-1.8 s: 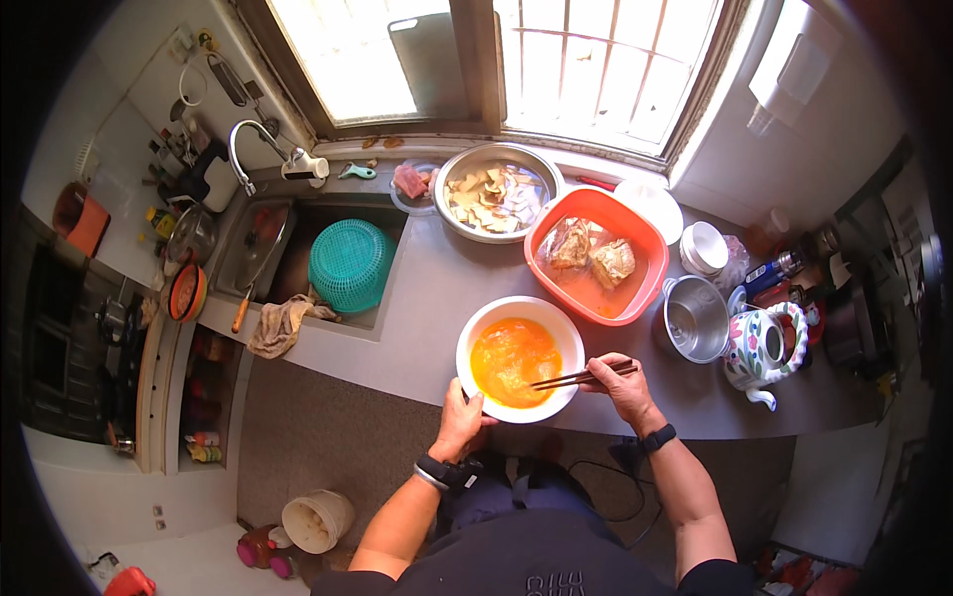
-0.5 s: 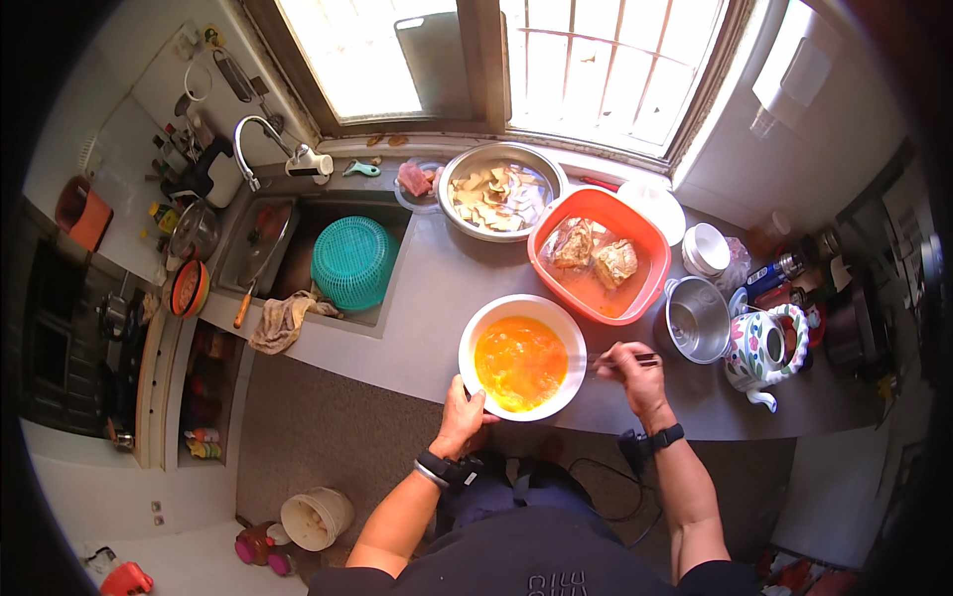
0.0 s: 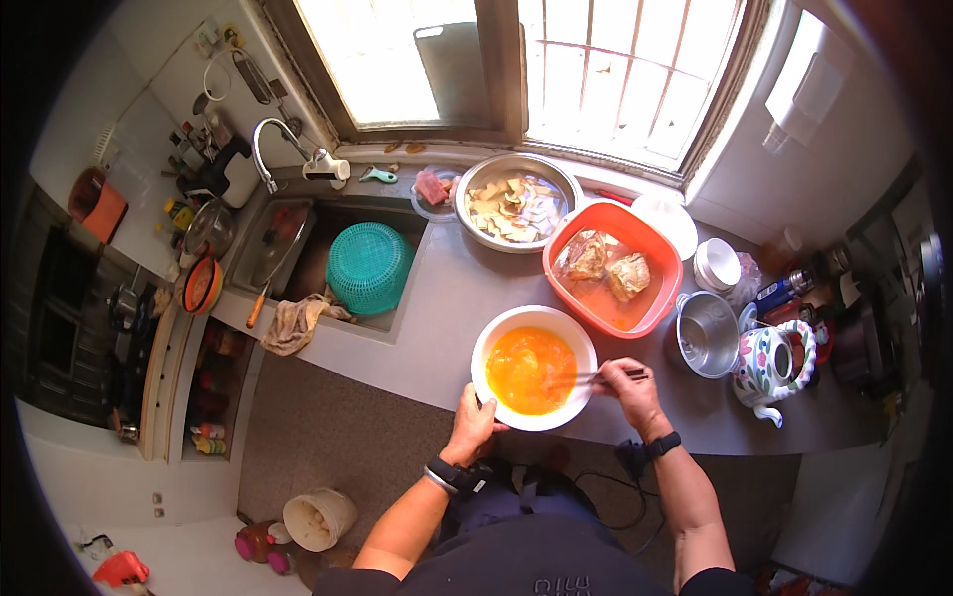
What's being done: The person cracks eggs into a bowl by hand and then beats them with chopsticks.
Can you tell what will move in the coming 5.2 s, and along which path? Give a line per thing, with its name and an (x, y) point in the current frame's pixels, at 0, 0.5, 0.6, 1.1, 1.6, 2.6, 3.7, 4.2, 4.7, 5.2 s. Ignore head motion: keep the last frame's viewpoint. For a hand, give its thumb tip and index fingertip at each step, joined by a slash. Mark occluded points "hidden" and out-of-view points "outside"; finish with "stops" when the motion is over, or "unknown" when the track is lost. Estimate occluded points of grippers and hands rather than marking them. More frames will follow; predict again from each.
pair of dark chopsticks: (599, 377) (588, 375) (595, 365) (591, 385) (604, 371) (612, 358) (617, 365) (600, 386) (613, 359) (610, 373)

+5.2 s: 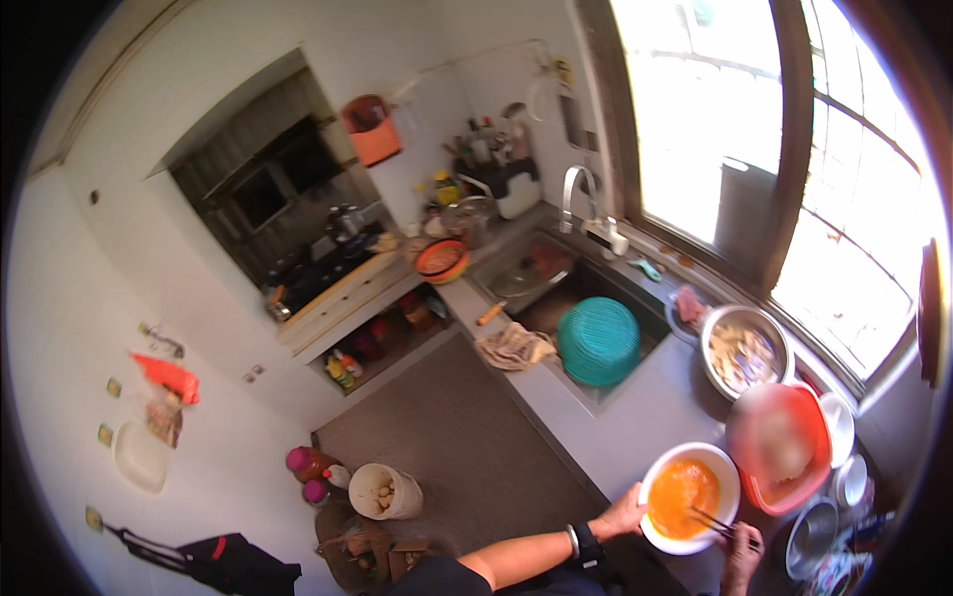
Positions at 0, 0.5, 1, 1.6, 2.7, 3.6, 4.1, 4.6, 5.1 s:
pair of dark chopsticks: (725, 530) (713, 539) (736, 521) (721, 530) (740, 525) (728, 524) (706, 530) (728, 518) (718, 533)

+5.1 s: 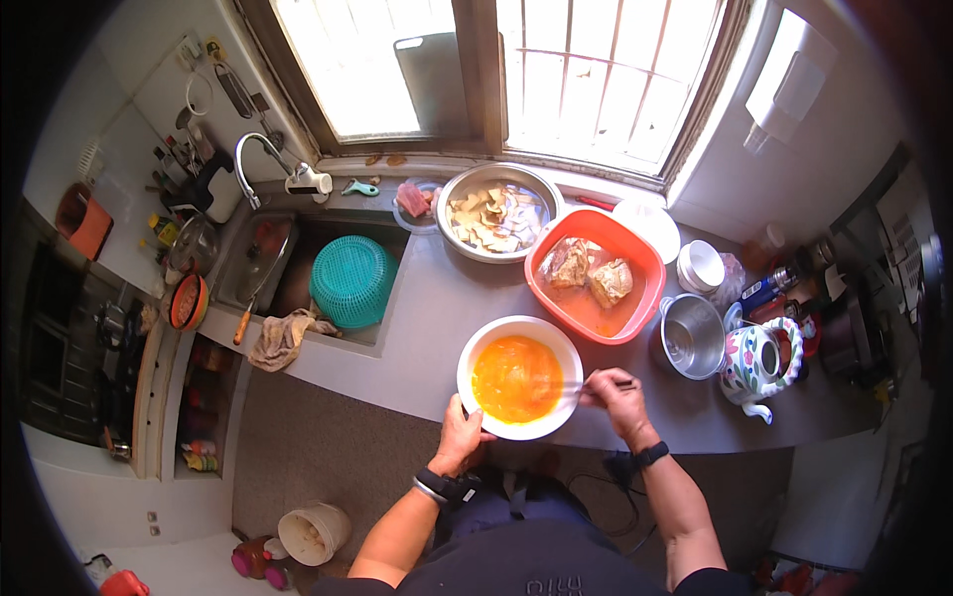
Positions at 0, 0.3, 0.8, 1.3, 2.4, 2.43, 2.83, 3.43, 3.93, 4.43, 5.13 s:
right hand: (601, 372)/(596, 377) (601, 367)/(595, 371) (595, 370)/(590, 374) (600, 374)/(595, 380) (592, 370)/(587, 374) (595, 367)/(590, 370) (595, 371)/(590, 374) (606, 369)/(601, 374) (613, 363)/(608, 367) (582, 382)/(577, 385) (597, 369)/(591, 376)

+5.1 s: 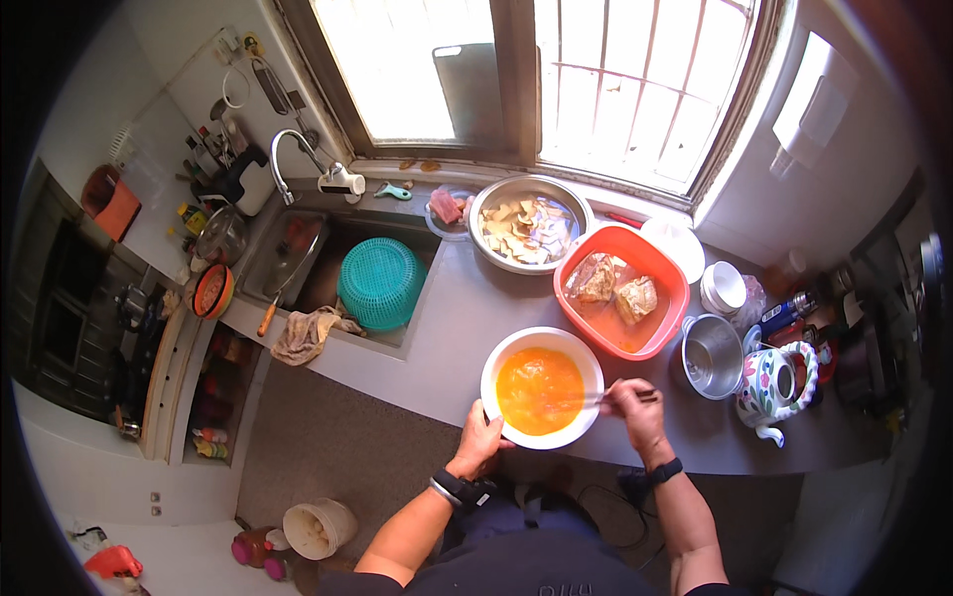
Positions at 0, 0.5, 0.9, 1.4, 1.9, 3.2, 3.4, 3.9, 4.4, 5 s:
pair of dark chopsticks: (602, 399) (615, 389) (617, 393) (605, 403) (577, 386) (593, 379) (620, 376) (609, 396) (576, 382) (623, 390)
right hand: (619, 384)/(613, 390) (636, 380)/(630, 386) (638, 385)/(631, 391) (628, 387)/(621, 393) (629, 377)/(618, 387) (652, 370)/(637, 380) (687, 371)/(669, 378) (631, 381)/(620, 389) (629, 368)/(615, 380) (677, 376)/(662, 383)

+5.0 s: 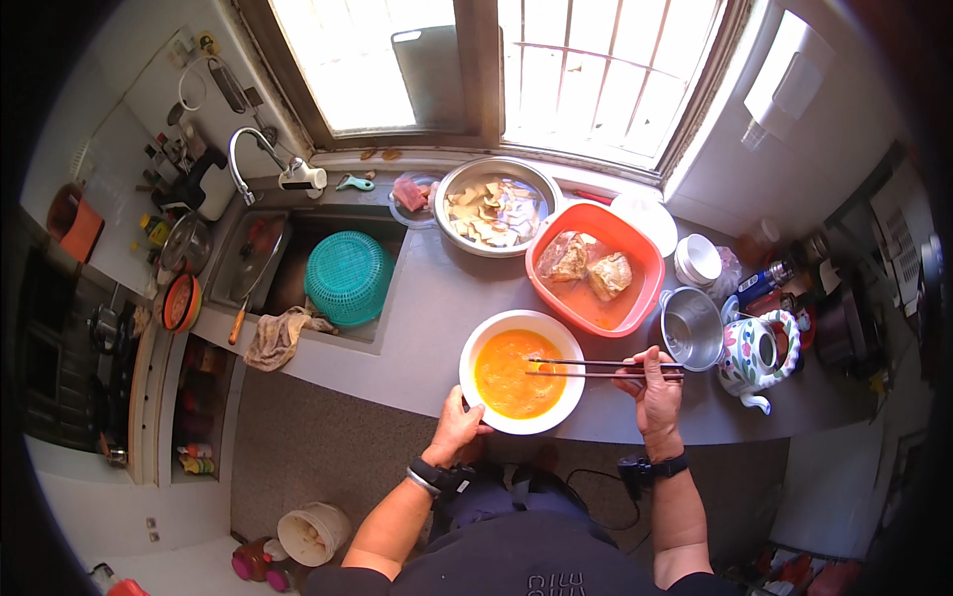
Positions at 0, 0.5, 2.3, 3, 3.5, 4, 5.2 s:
pair of dark chopsticks: (603, 368) (560, 364) hidden hidden (409, 290) (518, 417) (580, 412)
left hand: (483, 404)/(481, 389) (495, 390)/(490, 378) (96, 211)/(87, 206) (100, 153)/(97, 153) (98, 197)/(99, 184) (156, 302)/(166, 272) (303, 341)/(304, 331)
right hand: (657, 350)/(642, 358) (601, 343)/(594, 349) unknown

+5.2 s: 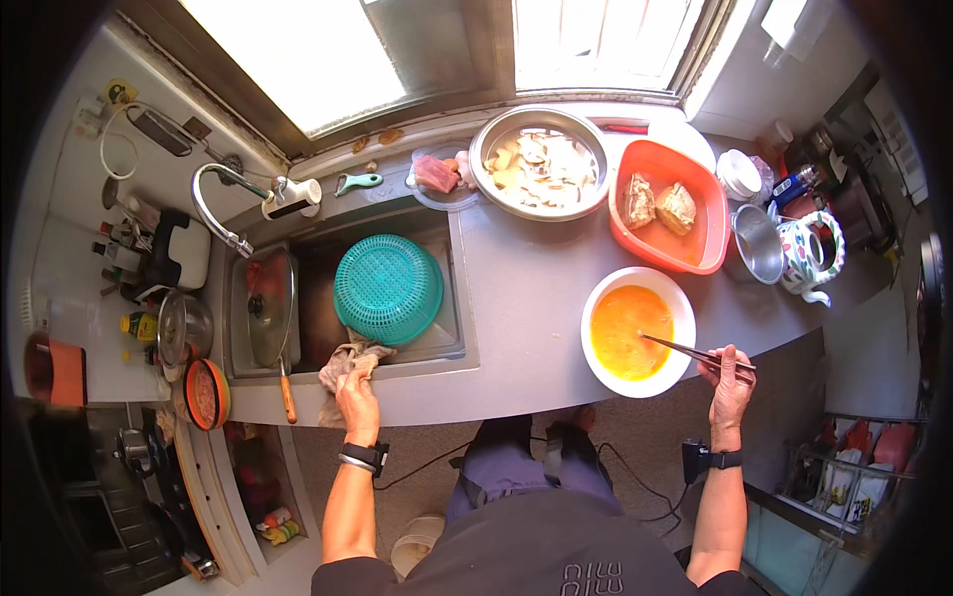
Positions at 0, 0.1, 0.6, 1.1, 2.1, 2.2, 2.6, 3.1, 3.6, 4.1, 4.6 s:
pair of dark chopsticks: (697, 355) (703, 346) (710, 354) (705, 355) (691, 358) (697, 355) (690, 348) (673, 362) (678, 357) (698, 349) (693, 368)
beige dishcloth: (350, 374) (371, 368) (491, 351) (496, 351) (480, 355) (470, 362) (481, 362) stops
left hand: (370, 381)/(367, 370) (403, 371)/(403, 363) (529, 367)/(528, 349) (562, 350)/(566, 342) (477, 360)/(482, 354) (465, 377)/(472, 376) (554, 358)/(545, 332) (577, 354)/(582, 340) (580, 353)/(593, 345) stops
right hand: (732, 347)/(721, 353) (738, 342)/(727, 348) (743, 349)/(730, 355) (738, 349)/(725, 355) (712, 348)/(704, 350) (704, 348)/(696, 351) (697, 342)/(688, 343) (692, 347)/(682, 348) (707, 347)/(699, 350) (707, 345)/(699, 349) (715, 349)/(707, 354)

